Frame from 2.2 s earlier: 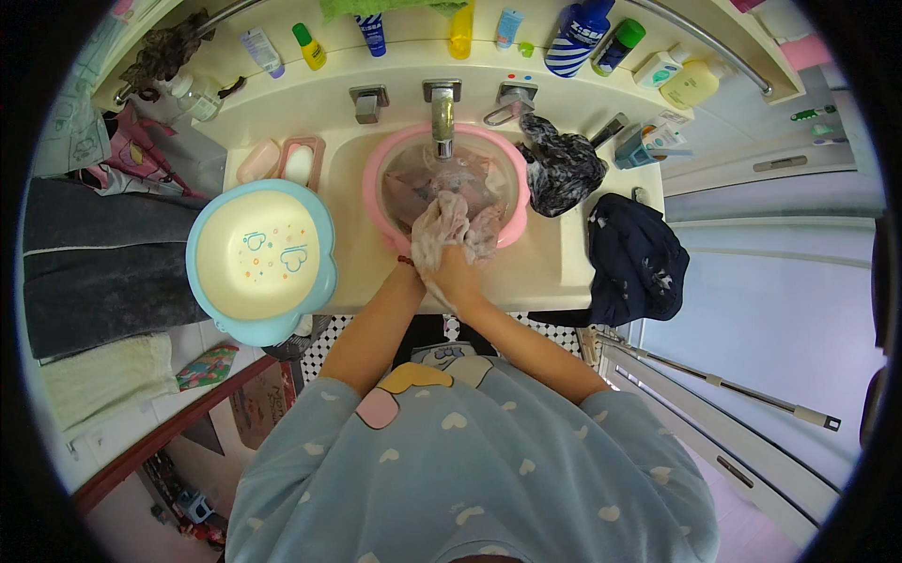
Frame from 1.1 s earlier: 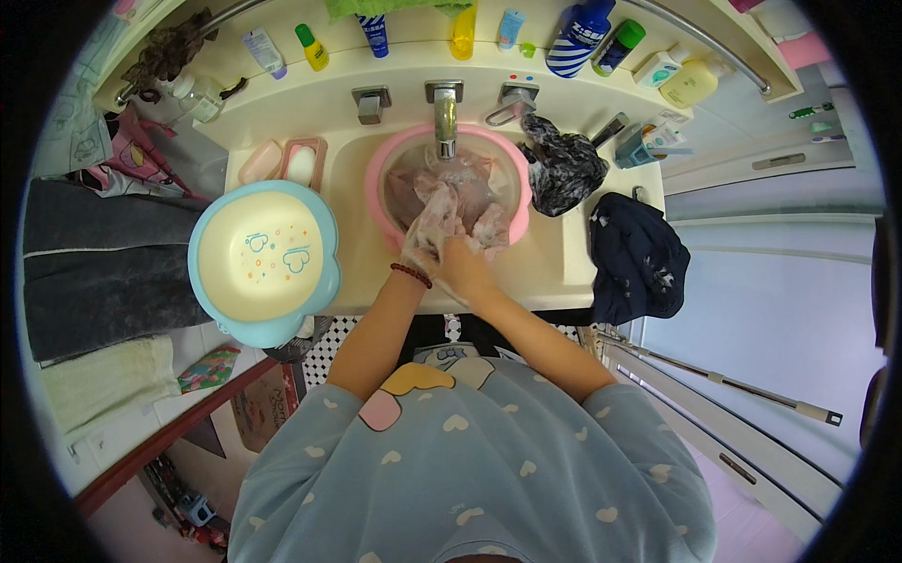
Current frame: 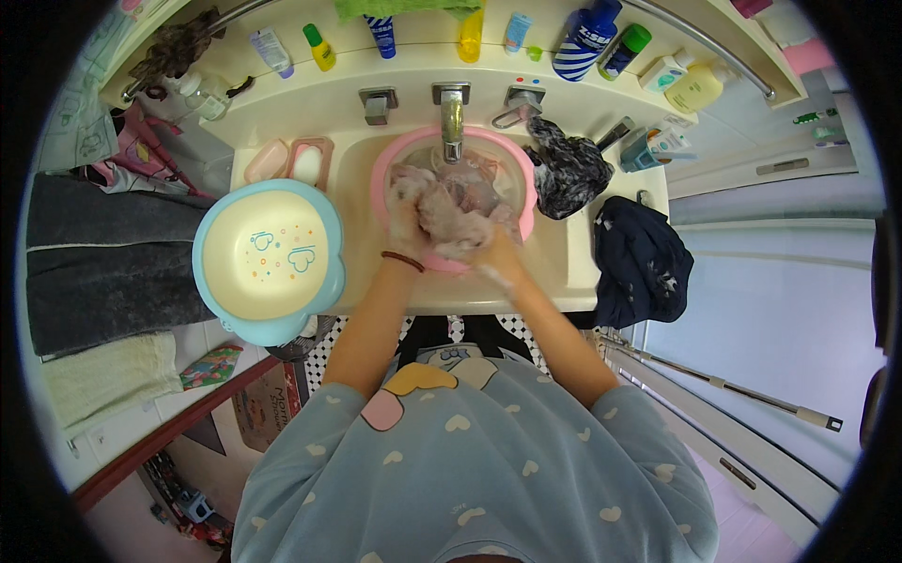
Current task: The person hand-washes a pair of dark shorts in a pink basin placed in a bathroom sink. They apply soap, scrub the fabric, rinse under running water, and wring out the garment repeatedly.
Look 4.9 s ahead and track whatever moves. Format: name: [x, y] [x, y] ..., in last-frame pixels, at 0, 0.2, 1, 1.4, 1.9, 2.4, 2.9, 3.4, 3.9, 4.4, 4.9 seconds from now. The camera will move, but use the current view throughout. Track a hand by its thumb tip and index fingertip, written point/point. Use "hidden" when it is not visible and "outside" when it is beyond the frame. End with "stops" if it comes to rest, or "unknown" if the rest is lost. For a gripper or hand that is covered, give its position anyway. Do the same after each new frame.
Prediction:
pale pink garment: [454, 220] [458, 210] [464, 218] [468, 217] [461, 215] [459, 211] [451, 219] [463, 206] [460, 212] [468, 221] [476, 213]
left hand: [408, 183]/[419, 174] [469, 223]/[473, 201] [443, 193]/[452, 193] [422, 192]/[439, 188] [452, 198]/[471, 199] [457, 196]/[476, 194] [401, 177]/[407, 161] [468, 219]/[483, 218] [448, 209]/[462, 206] [458, 195]/[458, 187] [440, 169]/[452, 174]
right hand: [447, 253]/[444, 223] [436, 225]/[460, 207] [476, 207]/[488, 208] [509, 189]/[504, 181] [425, 236]/[443, 225] [443, 211]/[458, 209] [493, 245]/[489, 207] [452, 217]/[467, 190] [445, 216]/[463, 198] [494, 203]/[488, 186] [500, 184]/[498, 169]

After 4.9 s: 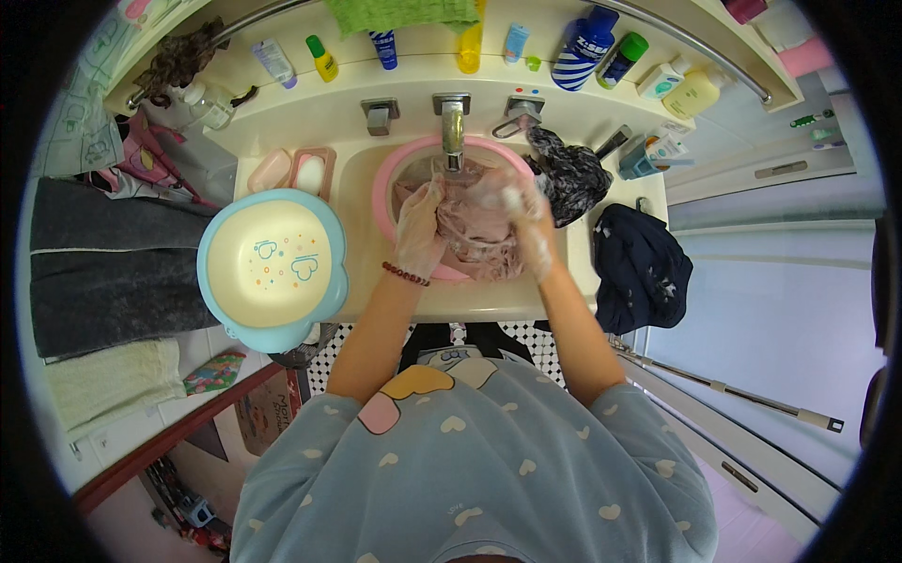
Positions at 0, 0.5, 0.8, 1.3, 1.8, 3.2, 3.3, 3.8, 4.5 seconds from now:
pale pink garment: [476, 222] [472, 232] [473, 235] [474, 226] [478, 228] [475, 228] [473, 229] [478, 238] [479, 243]
left hand: [441, 179]/[452, 185] [486, 220]/[490, 212] [470, 214]/[481, 212] [476, 213]/[487, 216] [472, 205]/[484, 205] [435, 158]/[462, 179] [443, 176]/[457, 199] [467, 212]/[479, 212] [465, 212]/[478, 205]
right hand: [500, 195]/[497, 179] [448, 237]/[463, 228] [447, 248]/[466, 228] [461, 216]/[473, 215] [468, 200]/[476, 202] [486, 180]/[473, 182] [443, 233]/[460, 225] [461, 201]/[472, 200] [462, 214]/[473, 207]

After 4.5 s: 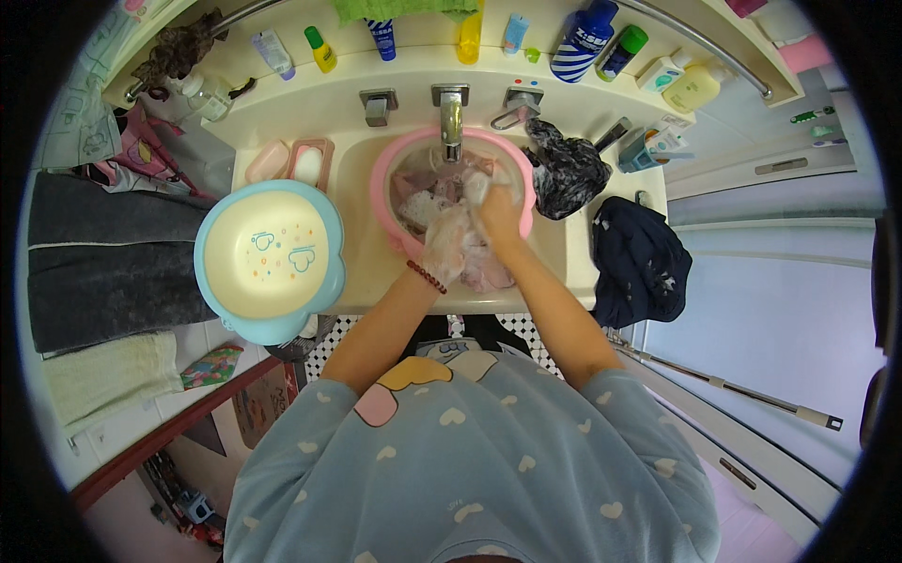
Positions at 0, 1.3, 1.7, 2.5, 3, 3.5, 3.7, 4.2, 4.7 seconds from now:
left hand: [462, 202]/[475, 196] [455, 203]/[464, 189] [455, 199]/[477, 188] [427, 175]/[430, 189] [456, 218]/[460, 209] [428, 188]/[441, 186] [459, 202]/[472, 200] [448, 194]/[459, 193] [478, 225]/[479, 202]
right hand: [459, 205]/[470, 198] [445, 218]/[457, 212] [479, 165]/[474, 164] [489, 201]/[483, 178] [480, 222]/[481, 205] [432, 237]/[445, 223] [451, 194]/[461, 195] [432, 234]/[446, 226] [453, 211]/[466, 217]

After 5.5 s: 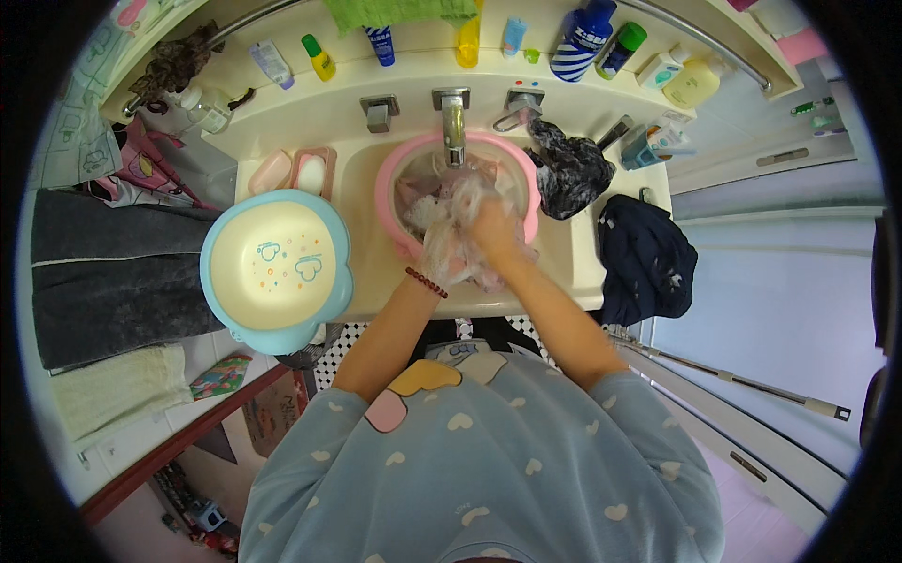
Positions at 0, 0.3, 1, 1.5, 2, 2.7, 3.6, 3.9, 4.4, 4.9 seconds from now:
left hand: [458, 203]/[474, 195] [455, 206]/[465, 200] [436, 195]/[444, 185] [466, 211]/[477, 206] [456, 199]/[472, 191] [482, 214]/[487, 208] [453, 212]/[465, 203] [463, 211]/[480, 209] [464, 210]/[481, 207] [443, 204]/[445, 198]
right hand: [452, 212]/[466, 205] [471, 165]/[471, 161] [432, 239]/[436, 218] [456, 220]/[470, 210] [496, 177]/[498, 186] [450, 225]/[458, 211] [458, 229]/[470, 213] [460, 242]/[473, 231] [480, 212]/[493, 207] [503, 209]/[501, 204]

